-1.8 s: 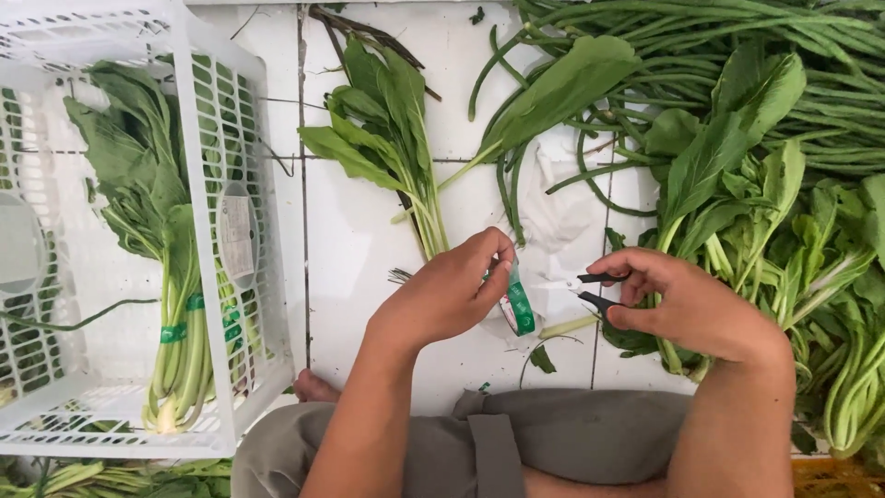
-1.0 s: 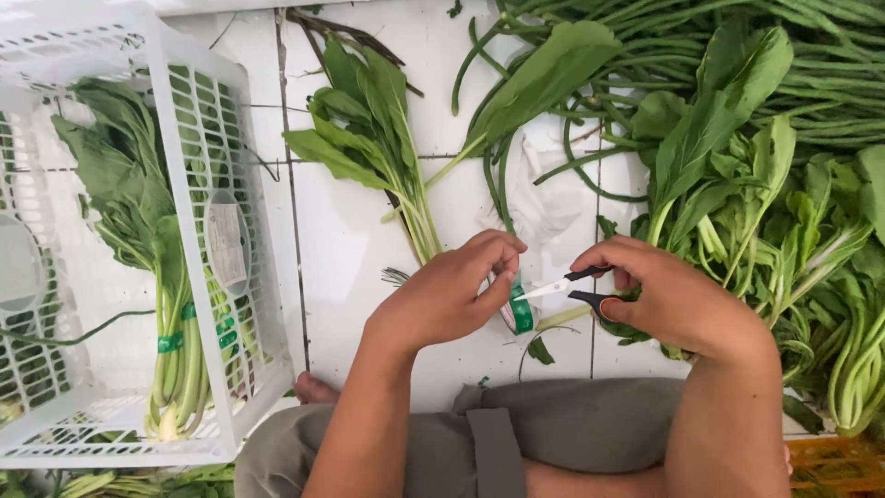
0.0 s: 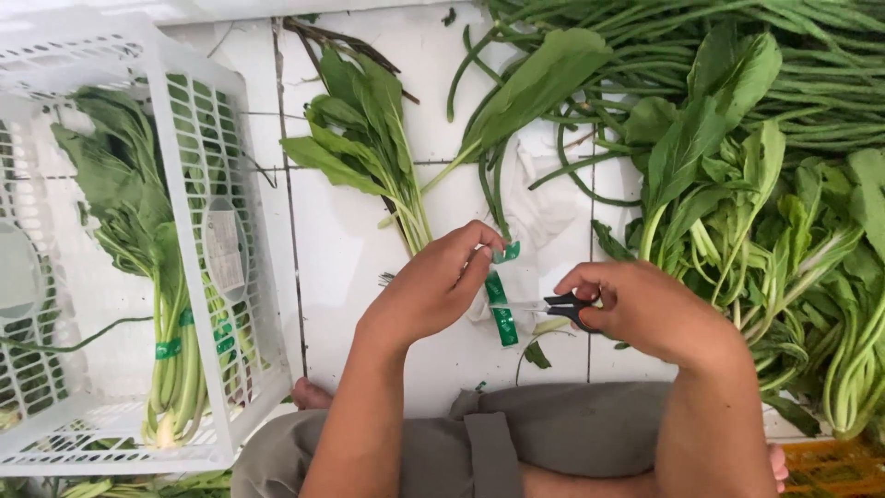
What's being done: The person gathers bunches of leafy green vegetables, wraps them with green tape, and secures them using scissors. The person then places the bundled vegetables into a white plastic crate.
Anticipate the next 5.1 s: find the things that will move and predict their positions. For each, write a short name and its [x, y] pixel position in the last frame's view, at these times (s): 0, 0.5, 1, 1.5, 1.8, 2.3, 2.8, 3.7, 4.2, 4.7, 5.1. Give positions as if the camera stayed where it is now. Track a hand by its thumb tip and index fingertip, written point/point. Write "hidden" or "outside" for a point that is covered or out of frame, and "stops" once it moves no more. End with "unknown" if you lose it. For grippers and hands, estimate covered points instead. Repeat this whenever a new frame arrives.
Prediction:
roll of green tape: [501, 313] [460, 314] [475, 301] stops
black and orange scissors: [550, 306] [565, 260] [598, 274] stops
bunch of leafy greens: [380, 160] [380, 160] [380, 160] [380, 160] [380, 160] [368, 182] [427, 197] [418, 231] [431, 229] [440, 236] [423, 238]
strip of green tape: [506, 253] [492, 233] [509, 256] [516, 255] [543, 228] [555, 225] [566, 186] [542, 207] [560, 216] [543, 233] [526, 227]
left hand: [481, 260]/[496, 254] [468, 235]/[497, 234] [485, 245]/[522, 252] [487, 262]/[489, 230] [424, 211]/[391, 232] [410, 212]/[403, 207] [516, 235]/[501, 237] [505, 267]/[494, 256] [530, 261]/[511, 252] [534, 280]/[509, 267] [528, 262]/[501, 252]
right hand: [589, 323]/[563, 298] [595, 274]/[582, 273] [538, 268]/[520, 244] [544, 260]/[540, 258] [562, 242]/[559, 236] [570, 243]/[567, 238] [576, 201]/[569, 199] [563, 215]/[555, 210] [574, 230]/[570, 245] [557, 242]/[557, 259] [538, 258]/[532, 242]

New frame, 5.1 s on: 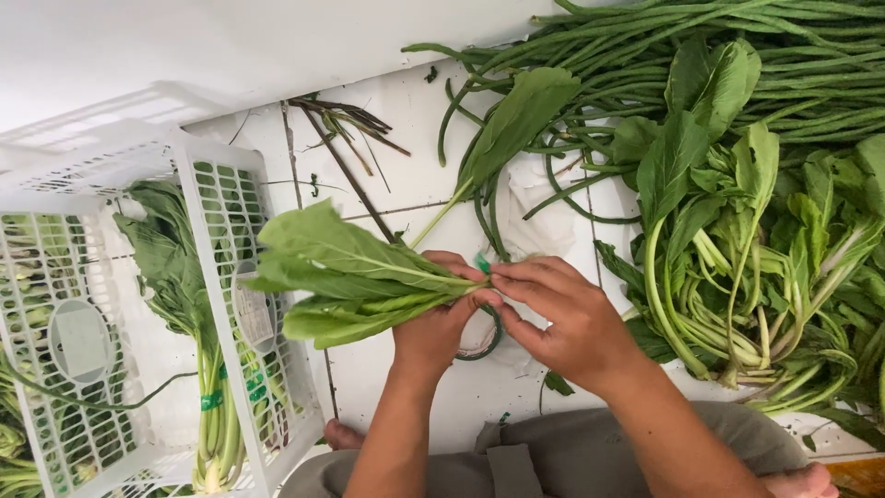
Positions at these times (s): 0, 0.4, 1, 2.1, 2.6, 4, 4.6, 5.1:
bunch of leafy greens: [398, 284] [378, 277] [412, 274] [399, 275] [395, 289] [375, 301] [381, 282] [379, 264]
strip of green tape: [483, 266] [452, 258] [492, 287] [497, 288] [499, 293] [497, 300] [501, 301] [490, 298]
left hand: [502, 295]/[476, 288] [465, 280]/[440, 274] [483, 305]/[471, 286] [492, 309]/[457, 308] [494, 318]/[466, 327] [473, 326]/[457, 322] [479, 311]/[448, 268] [476, 292]/[453, 278]
right hand: [500, 293]/[487, 280] [486, 306]/[493, 253] [513, 291]/[505, 264] [510, 275]/[510, 273] [509, 281]/[508, 281] [506, 293]/[504, 294] [506, 298]/[509, 292] [497, 294]/[498, 291]

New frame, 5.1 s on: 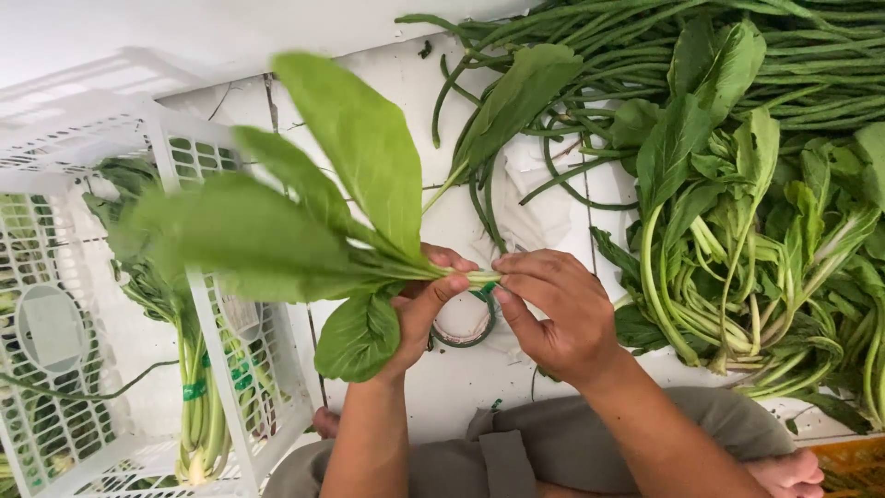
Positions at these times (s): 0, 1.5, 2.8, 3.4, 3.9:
bunch of leafy greens: [371, 253] [367, 328] [416, 201] [106, 267] [190, 303]
strip of green tape: [487, 288] hidden [432, 231] hidden hidden
left hand: [471, 281]/[447, 266] [478, 314]/[458, 325] [427, 239]/[433, 207] [160, 342]/[148, 349] [212, 351]/[216, 358]
right hand: [495, 284]/[496, 280] [489, 313]/[488, 289] [486, 280]/[494, 241] [544, 238]/[539, 223] [526, 257]/[524, 235]

